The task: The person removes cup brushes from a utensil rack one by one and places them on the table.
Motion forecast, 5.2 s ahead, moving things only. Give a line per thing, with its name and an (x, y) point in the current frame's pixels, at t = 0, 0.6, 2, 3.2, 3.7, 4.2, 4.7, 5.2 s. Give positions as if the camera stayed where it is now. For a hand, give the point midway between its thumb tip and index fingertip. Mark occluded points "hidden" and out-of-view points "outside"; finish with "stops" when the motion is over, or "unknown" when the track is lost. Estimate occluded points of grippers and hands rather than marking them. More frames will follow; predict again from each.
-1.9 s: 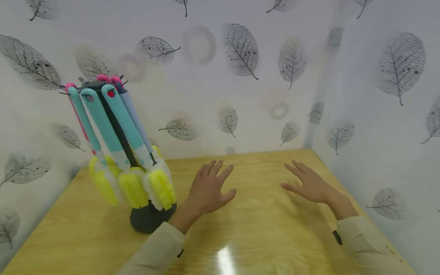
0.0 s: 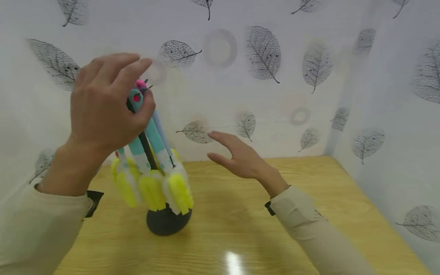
teal-handled yellow sponge brush: (163, 156) (163, 156) (169, 153) (221, 176) (218, 196) (217, 205) stops
left hand: (146, 73) (123, 92) (121, 91) (130, 92) stops
right hand: (208, 144) (174, 146) (168, 156) (218, 166) (215, 187) (215, 201) (216, 202) (195, 161)

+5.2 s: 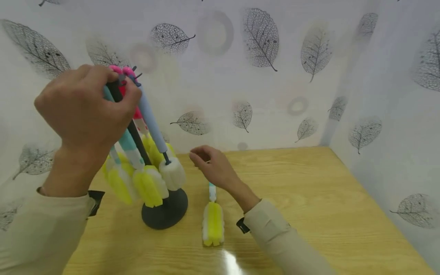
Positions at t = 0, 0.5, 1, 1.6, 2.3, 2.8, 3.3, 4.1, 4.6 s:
blue-handled white sponge brush: (158, 137) (157, 134) (156, 135) (193, 110) (248, 124) (248, 158) (240, 189) (233, 199) (234, 198)
right hand: (190, 155) (156, 140) (157, 141) (191, 115) (245, 124) (246, 154) (238, 182) (232, 193) (232, 194)

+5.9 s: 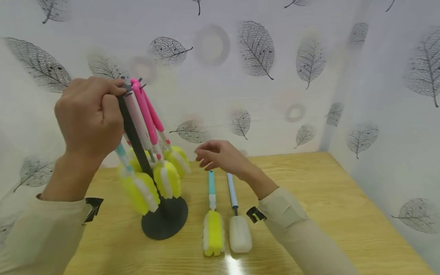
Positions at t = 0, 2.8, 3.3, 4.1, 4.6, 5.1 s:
pink-handled yellow sponge brush: (156, 148) (265, 185) (262, 197) (257, 203) (255, 204) (256, 208)
right hand: (197, 153) (261, 165) (257, 180) (252, 188) (252, 186) (226, 163)

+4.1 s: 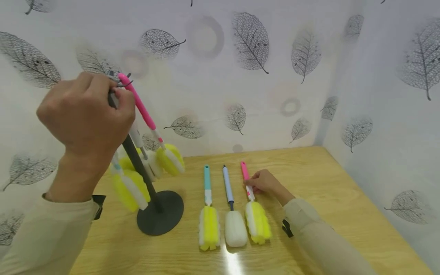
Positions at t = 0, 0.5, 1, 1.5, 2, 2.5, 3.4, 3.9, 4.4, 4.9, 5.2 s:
pink-handled yellow sponge brush: (155, 133) (155, 133) (157, 132) (161, 136) (160, 144) (158, 146) (154, 147) (159, 142) (210, 135) (264, 140) (273, 163)
white-handled white sponge brush: (139, 142) (139, 142) (139, 140) (147, 138) (153, 141) (147, 141) stops
teal-handled yellow sponge brush: (116, 163) (116, 163) (118, 160) (114, 150) (117, 141) (109, 152) stops
left hand: (104, 88) (105, 86) (109, 83) (109, 80) (105, 80) (111, 86) (106, 78) (101, 79) (102, 83) (100, 81) (100, 80)
right hand: (247, 184) (247, 182) (221, 160) (208, 152) (181, 142) (157, 141) (150, 145) (157, 141) (208, 132) (263, 135) (272, 153)

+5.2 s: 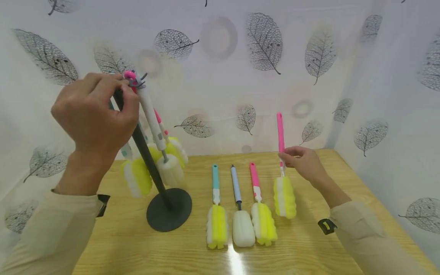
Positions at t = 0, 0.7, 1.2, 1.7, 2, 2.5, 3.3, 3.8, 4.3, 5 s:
pink-handled yellow sponge brush: (282, 164) (278, 197) stops
white-handled white sponge brush: (160, 137) (160, 137) (160, 137) (160, 137) (161, 138) (163, 145) (160, 143) (158, 144) (174, 138) (265, 129)
right hand: (282, 154) (275, 188) (273, 190) (276, 186) (273, 171) (239, 155) (161, 146) (155, 149) (173, 143) (262, 125)

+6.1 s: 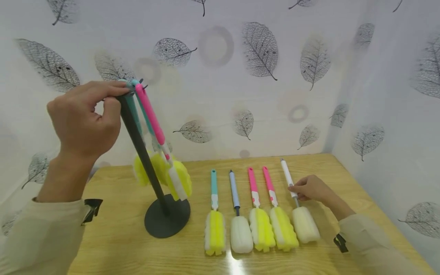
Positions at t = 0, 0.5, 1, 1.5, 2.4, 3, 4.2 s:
pink-handled yellow sponge brush: (164, 149) (165, 148) (165, 148) (165, 148) (165, 144) (162, 143) (263, 124)
left hand: (113, 88) (112, 89) (114, 88) (131, 88) (129, 81) (124, 82) (114, 84)
right hand: (291, 192) (288, 197) (290, 195) (269, 173) (166, 139) (158, 139) (263, 116)

